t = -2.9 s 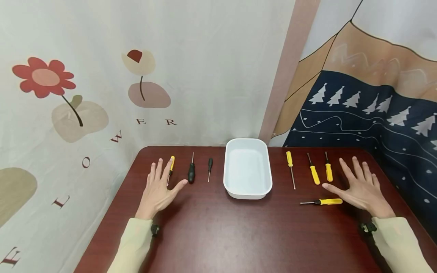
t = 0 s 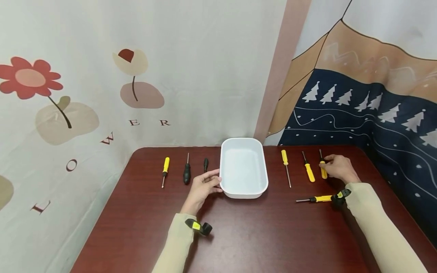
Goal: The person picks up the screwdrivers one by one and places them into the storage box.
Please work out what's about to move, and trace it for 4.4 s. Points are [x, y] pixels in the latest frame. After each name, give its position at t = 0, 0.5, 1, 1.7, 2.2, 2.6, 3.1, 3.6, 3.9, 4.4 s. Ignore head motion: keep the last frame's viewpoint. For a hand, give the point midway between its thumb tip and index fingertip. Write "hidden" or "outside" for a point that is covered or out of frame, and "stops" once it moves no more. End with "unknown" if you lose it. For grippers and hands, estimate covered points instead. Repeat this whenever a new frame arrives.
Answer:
yellow screwdriver with black collar: [323, 167] [323, 167] [322, 167] [317, 164] [307, 162] [300, 160] [290, 160] [280, 160] [275, 160] [268, 160]
right hand: [318, 163] [318, 164] [316, 163] [311, 160] [301, 157] [294, 154] [284, 153] [274, 154] [268, 153] [262, 153]

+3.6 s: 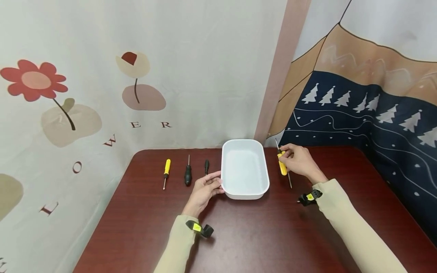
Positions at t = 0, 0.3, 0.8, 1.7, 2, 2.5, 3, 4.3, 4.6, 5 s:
yellow screwdriver with black collar: [281, 161] [276, 160] [269, 161] [255, 161] [250, 161] [243, 162] [237, 166] [229, 172] stops
right hand: [275, 154] [269, 154] [263, 154] [248, 155] [242, 156] [235, 158] [229, 162] [224, 169] stops

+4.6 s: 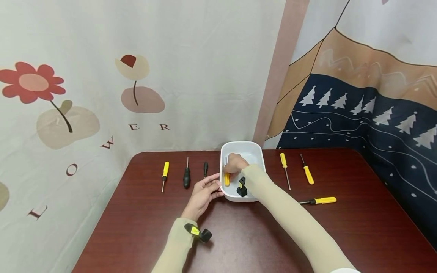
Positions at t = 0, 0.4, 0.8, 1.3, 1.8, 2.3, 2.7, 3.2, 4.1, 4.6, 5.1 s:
right hand: [221, 171] [221, 172] [221, 172] [220, 166] [219, 164] [223, 164] [231, 160] [246, 153] [273, 152] [285, 155] [296, 159]

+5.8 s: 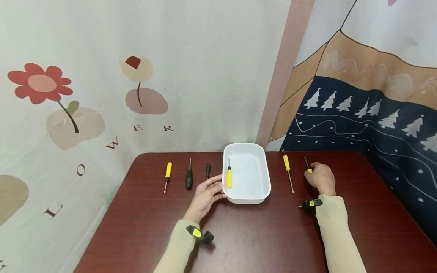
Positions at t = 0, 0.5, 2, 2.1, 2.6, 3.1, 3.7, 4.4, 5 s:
yellow screwdriver with black collar: [309, 170] [309, 170] [298, 168] [296, 168] [291, 167] [286, 166] [279, 163] [273, 164] [267, 165]
right hand: [304, 170] [305, 170] [293, 164] [292, 164] [288, 163] [283, 162] [279, 160] [274, 160] [266, 160]

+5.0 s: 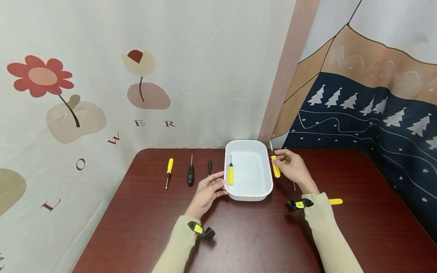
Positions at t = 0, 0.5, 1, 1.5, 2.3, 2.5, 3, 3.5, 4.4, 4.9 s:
yellow screwdriver with black collar: [275, 162] [269, 163] [264, 162] [260, 163] [253, 162] [251, 162] [247, 163] [245, 163] [239, 166] [237, 168]
right hand: [269, 157] [262, 158] [258, 157] [252, 159] [245, 158] [243, 158] [239, 158] [237, 159] [232, 163] [230, 165]

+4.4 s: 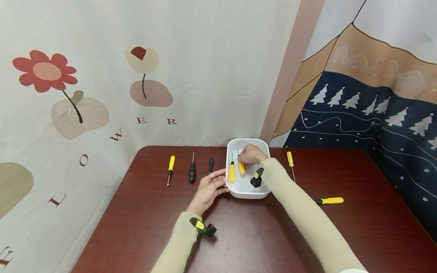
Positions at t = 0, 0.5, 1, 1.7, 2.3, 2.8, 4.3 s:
right hand: [234, 161] [232, 163] [231, 165] [230, 165] [231, 161] [231, 159] [252, 148]

